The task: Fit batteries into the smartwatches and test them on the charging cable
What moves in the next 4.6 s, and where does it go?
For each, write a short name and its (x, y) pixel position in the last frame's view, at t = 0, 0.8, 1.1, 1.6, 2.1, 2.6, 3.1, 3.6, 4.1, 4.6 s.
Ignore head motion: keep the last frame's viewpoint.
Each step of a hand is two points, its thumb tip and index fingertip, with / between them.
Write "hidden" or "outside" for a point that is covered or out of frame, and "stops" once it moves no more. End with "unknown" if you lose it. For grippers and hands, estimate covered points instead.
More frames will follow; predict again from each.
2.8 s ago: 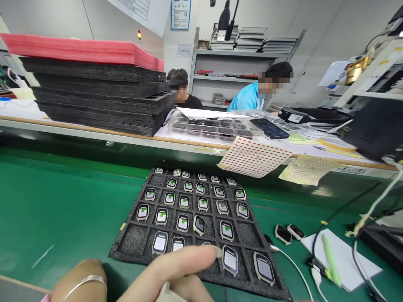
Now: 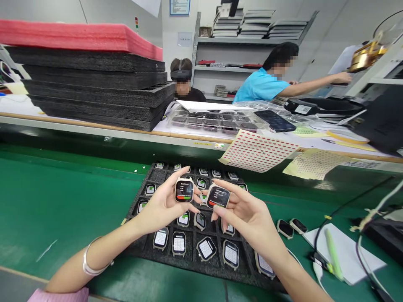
silver square smartwatch: (219, 197) (214, 204) (213, 204) (236, 211) (245, 226) (241, 225) stops
silver square smartwatch: (184, 190) (180, 191) (182, 190) (180, 203) (142, 229) (146, 229) (144, 230) (135, 232) (132, 237) (130, 243)
silver square smartwatch: (161, 238) (161, 238) (161, 238) (161, 238) (161, 238) (161, 238) (161, 238) (161, 238) (156, 236) (166, 213)
silver square smartwatch: (179, 243) (179, 243) (179, 243) (179, 243) (179, 243) (180, 240) (182, 236) (183, 233) (187, 218) (197, 215)
left hand: (196, 202)/(192, 166) (191, 190)/(190, 167) (195, 200)/(189, 166) (187, 216)/(179, 176) (141, 236)/(148, 217) (159, 240)/(162, 205) (159, 246)/(164, 210) (138, 242)/(147, 222) (154, 243)/(162, 236) (171, 224)/(173, 204)
right hand: (216, 205)/(212, 180) (214, 216)/(209, 187) (211, 215)/(207, 186) (232, 218)/(231, 200) (247, 232)/(239, 212) (184, 248)/(177, 236) (180, 246)/(177, 234) (188, 244)/(182, 219) (189, 235)/(187, 202) (200, 205)/(192, 199)

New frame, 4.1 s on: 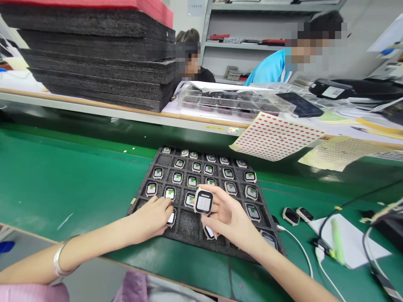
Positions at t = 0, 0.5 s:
silver square smartwatch: (170, 216) (186, 195)
silver square smartwatch: (203, 201) (216, 199)
left hand: (164, 222)/(172, 216) (184, 206)/(185, 187)
right hand: (202, 218)/(200, 187) (215, 189)/(206, 184)

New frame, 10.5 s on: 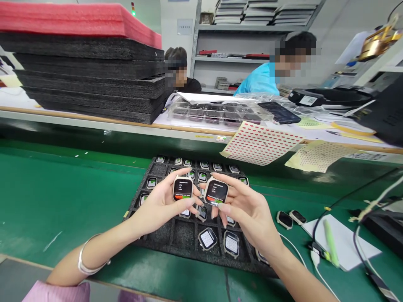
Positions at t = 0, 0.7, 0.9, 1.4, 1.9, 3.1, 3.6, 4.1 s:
silver square smartwatch: (183, 189) (178, 189) (179, 189) (155, 198) (156, 226) (163, 229) stops
silver square smartwatch: (217, 192) (215, 197) (213, 196) (187, 215) (184, 234) stops
silver square smartwatch: (208, 238) (208, 238) (208, 238) (208, 238) (208, 238) (197, 177) (192, 189) (193, 191)
silver square smartwatch: (231, 243) (231, 243) (231, 243) hidden hidden (246, 186) (225, 192) (227, 199)
left hand: (197, 197)/(194, 168) (191, 188)/(193, 169) (194, 201)/(192, 167) (175, 212)/(173, 176) (162, 237)/(165, 220) (203, 188)/(197, 168) (196, 201)/(201, 177) (202, 186)/(206, 182)
right hand: (217, 200)/(213, 173) (217, 206)/(210, 180) (212, 204)/(208, 179) (186, 226)/(181, 202) (209, 235)/(201, 220) (235, 199)/(237, 170) (224, 188)/(217, 178) (231, 193)/(221, 180)

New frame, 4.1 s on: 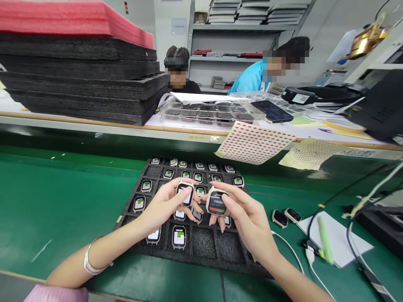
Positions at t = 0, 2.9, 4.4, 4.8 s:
silver square smartwatch: (184, 194) (122, 191) (179, 193) (177, 192)
silver square smartwatch: (217, 202) (210, 196) stops
left hand: (194, 188)/(199, 184) (160, 197)/(153, 155) (186, 196)/(187, 170) (191, 200)/(186, 168)
right hand: (223, 195)/(213, 182) (209, 204)/(207, 178) stops

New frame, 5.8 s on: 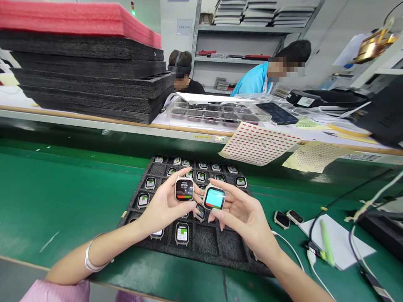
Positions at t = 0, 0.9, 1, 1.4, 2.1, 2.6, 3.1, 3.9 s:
silver square smartwatch: (184, 190) (184, 191) (185, 191) (186, 193) (202, 250) (202, 250) (203, 249) (206, 244)
silver square smartwatch: (215, 198) (216, 201) (216, 201) (217, 199) (240, 255) stops
silver square smartwatch: (258, 257) (258, 257) (258, 257) (258, 257) (263, 263) (265, 265) (288, 249) (246, 232)
left hand: (198, 201)/(193, 168) (197, 201)/(194, 170) (198, 206)/(194, 169) (200, 211)/(194, 170) (204, 256)/(210, 237) (207, 260)/(209, 240) (207, 259)/(211, 242) (208, 254)/(215, 239)
right hand: (213, 208)/(210, 180) (216, 210)/(212, 181) (217, 209)/(212, 181) (218, 209)/(214, 180) (241, 273)/(233, 238) (261, 279)/(262, 256) (287, 267)/(276, 236) (253, 226)/(241, 212)

